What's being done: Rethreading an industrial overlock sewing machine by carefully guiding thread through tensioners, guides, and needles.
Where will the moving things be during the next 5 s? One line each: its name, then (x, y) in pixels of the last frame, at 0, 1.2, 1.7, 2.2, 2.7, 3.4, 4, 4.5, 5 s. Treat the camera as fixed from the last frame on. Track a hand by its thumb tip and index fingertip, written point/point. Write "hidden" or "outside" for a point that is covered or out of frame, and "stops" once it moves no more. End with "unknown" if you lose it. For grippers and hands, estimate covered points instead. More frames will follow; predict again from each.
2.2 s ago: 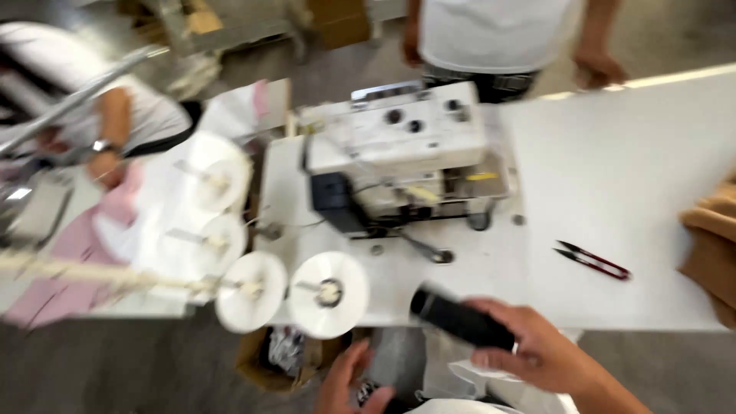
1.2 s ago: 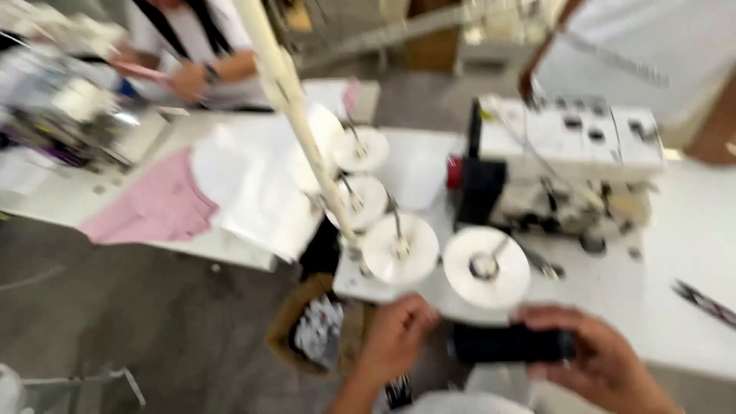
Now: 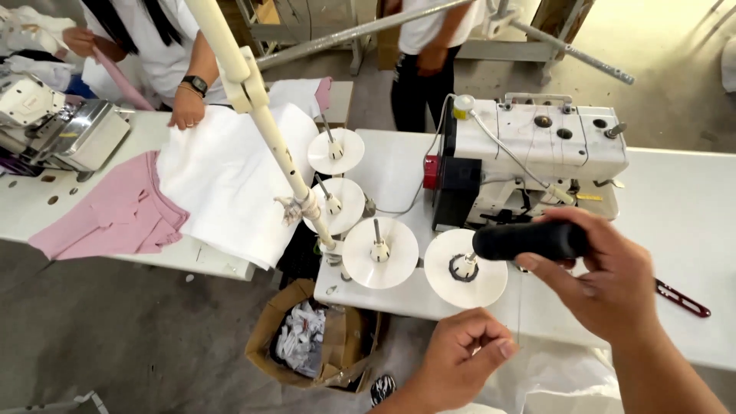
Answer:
black thread cone: (529, 240) (469, 252) stops
black thread strand: (519, 308) (484, 243) (554, 190) (613, 117) (624, 72) (613, 84) outside outside outside
left hand: (513, 340)/(503, 353) (475, 252)/(478, 253) (544, 207)/(539, 211) (581, 150)/(581, 140) outside/(681, 58) outside/(649, 44) outside outside outside
right hand: (524, 259)/(549, 223) (483, 261)/(478, 263) (577, 155)/(566, 151) (691, 72)/(673, 75) (648, 83)/(625, 63) (625, 102)/(608, 84) outside outside outside

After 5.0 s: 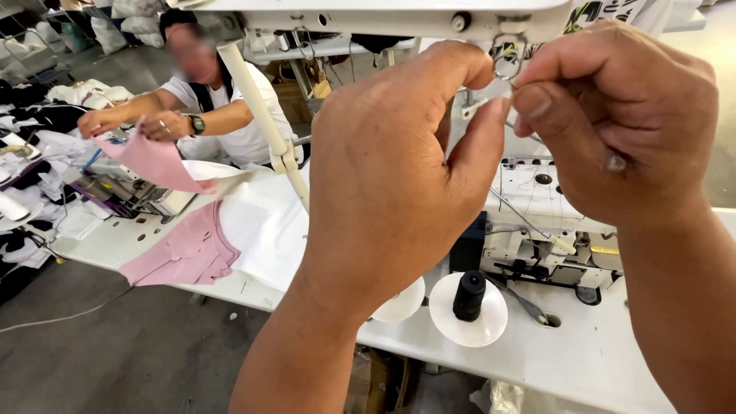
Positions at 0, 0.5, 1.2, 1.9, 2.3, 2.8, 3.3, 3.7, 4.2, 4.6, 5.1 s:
black thread strand: (511, 85) (546, 209) (570, 339) (441, 317) (419, 235) (565, 172) (528, 153) (536, 154) (501, 188) (540, 196) (553, 173)
left hand: (493, 105)/(484, 98) (470, 218)/(469, 191) (562, 338)/(548, 349) (564, 361)/(555, 377) (535, 241)/(545, 247) (518, 157)/(513, 189) (513, 175)/(508, 187) (523, 171)/(515, 187) (526, 182)/(515, 205) (545, 198)/(541, 209) (543, 164)/(543, 177)
right hand: (527, 80)/(529, 88) (547, 212)/(552, 218) (578, 339)/(574, 344) (552, 216)/(554, 235) (579, 208)/(584, 206) (607, 190)/(610, 191) (541, 143)/(545, 149) (555, 145)/(554, 153) (604, 188)/(602, 175) (550, 216)/(541, 194) (569, 187)/(566, 183)

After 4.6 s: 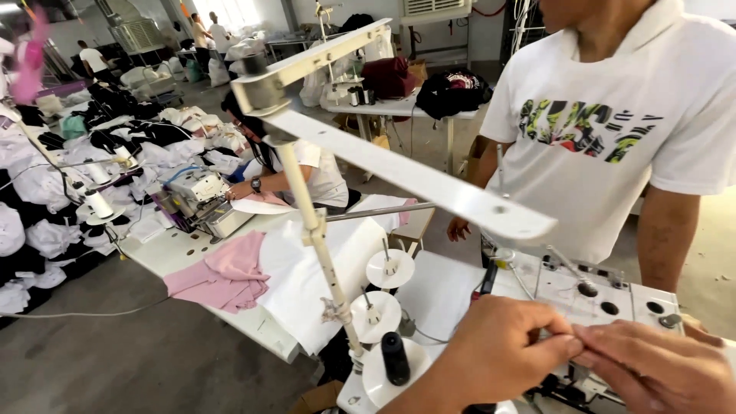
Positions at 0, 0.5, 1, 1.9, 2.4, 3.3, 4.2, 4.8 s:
black thread strand: (574, 332) (591, 311) (579, 297) (573, 291) (575, 298) (617, 331) (599, 331) (602, 317)
left hand: (576, 342)/(573, 350) (578, 303)/(578, 315) (567, 283)/(567, 306) (570, 282)/(566, 307) (571, 292)/(570, 317) (607, 335)/(607, 342) (607, 338)/(594, 352) (602, 310)/(571, 349)
right hand: (586, 355)/(578, 327) (611, 327)/(609, 321) (604, 313)/(600, 312) (606, 317)/(600, 312) (603, 319)/(597, 314) (635, 340)/(634, 334) (606, 348)/(600, 342) (604, 336)/(599, 321)

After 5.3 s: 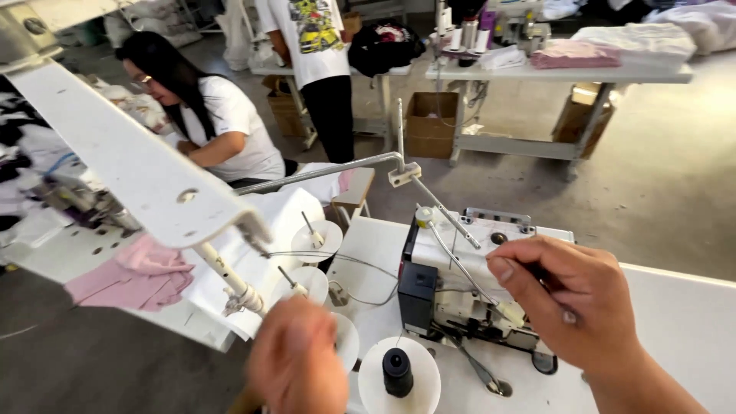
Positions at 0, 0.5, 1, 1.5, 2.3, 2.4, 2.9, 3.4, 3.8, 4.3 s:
black thread strand: (374, 266) (477, 282) (512, 325) (510, 333) (520, 352) (521, 353) (516, 347) (528, 313) (482, 281) hidden
left hand: (316, 338)/(312, 345) (458, 259)/(456, 260) (474, 253)/(491, 253) (469, 248)/(485, 250) (474, 250)/(491, 248) (475, 250)/(492, 247) (482, 254)/(495, 252) (498, 261)/(500, 267) (474, 298)/(473, 304) unknown
right hand: (499, 263)/(495, 269) (544, 268)/(521, 242) (558, 237)/(534, 260) (548, 239)/(512, 251) (568, 249)/(531, 247) (568, 252)/(536, 249) (531, 252)/(534, 250) (499, 226)/(489, 201) (490, 267)/(483, 278) (518, 317)/(512, 313)

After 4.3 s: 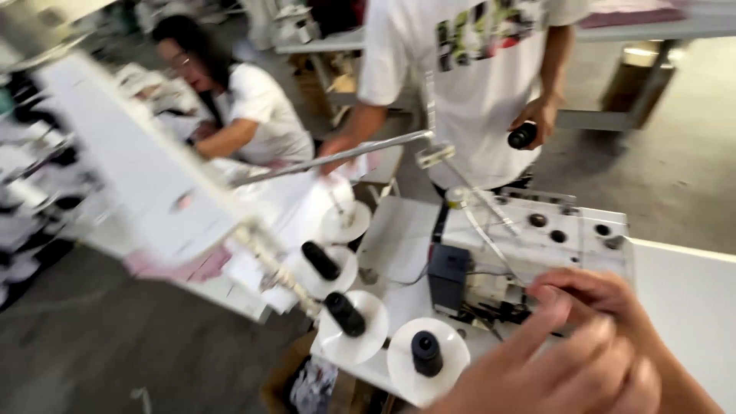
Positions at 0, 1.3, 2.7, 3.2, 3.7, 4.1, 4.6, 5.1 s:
black thread strand: hidden (563, 304) (617, 301) (588, 293) (610, 303) (627, 295) (610, 232) (598, 216)
right hand: (558, 295)/(551, 291) (581, 327)/(593, 347) (638, 312)/(626, 320) (647, 317)/(631, 322) (613, 314)/(610, 326) (642, 310)/(632, 318) (617, 248)/(614, 246) (604, 225)/(594, 226)

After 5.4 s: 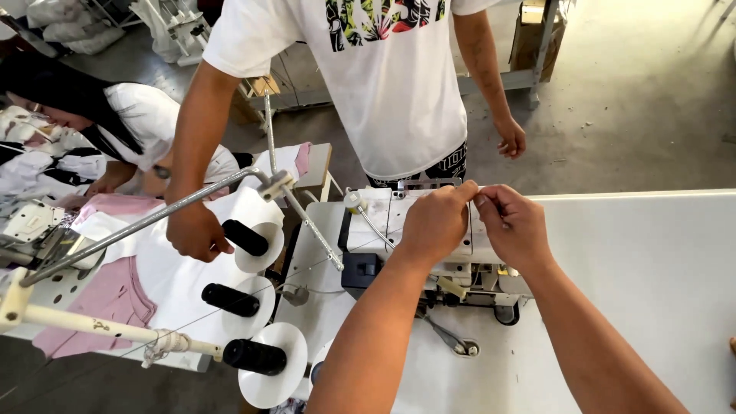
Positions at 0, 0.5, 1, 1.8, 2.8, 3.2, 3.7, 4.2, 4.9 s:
black thread strand: (477, 191) (475, 201) (467, 203) (468, 218) (515, 218) (529, 223) (535, 220) (528, 230) (496, 326)
left hand: (463, 206)/(472, 201) (470, 206)/(473, 203) (468, 208)/(467, 209) (462, 217)/(463, 218) (489, 217)/(496, 203) (505, 210)/(477, 222) (512, 205)/(497, 220) (503, 209)/(478, 220) (489, 313)/(486, 295)
right hand: (484, 201)/(477, 204) (488, 202)/(483, 207) (479, 206)/(472, 202) (495, 257)/(498, 246) (542, 231)/(537, 231) (576, 237)/(573, 239) (591, 231)/(584, 228) (572, 242)/(570, 241) (505, 349)/(503, 336)

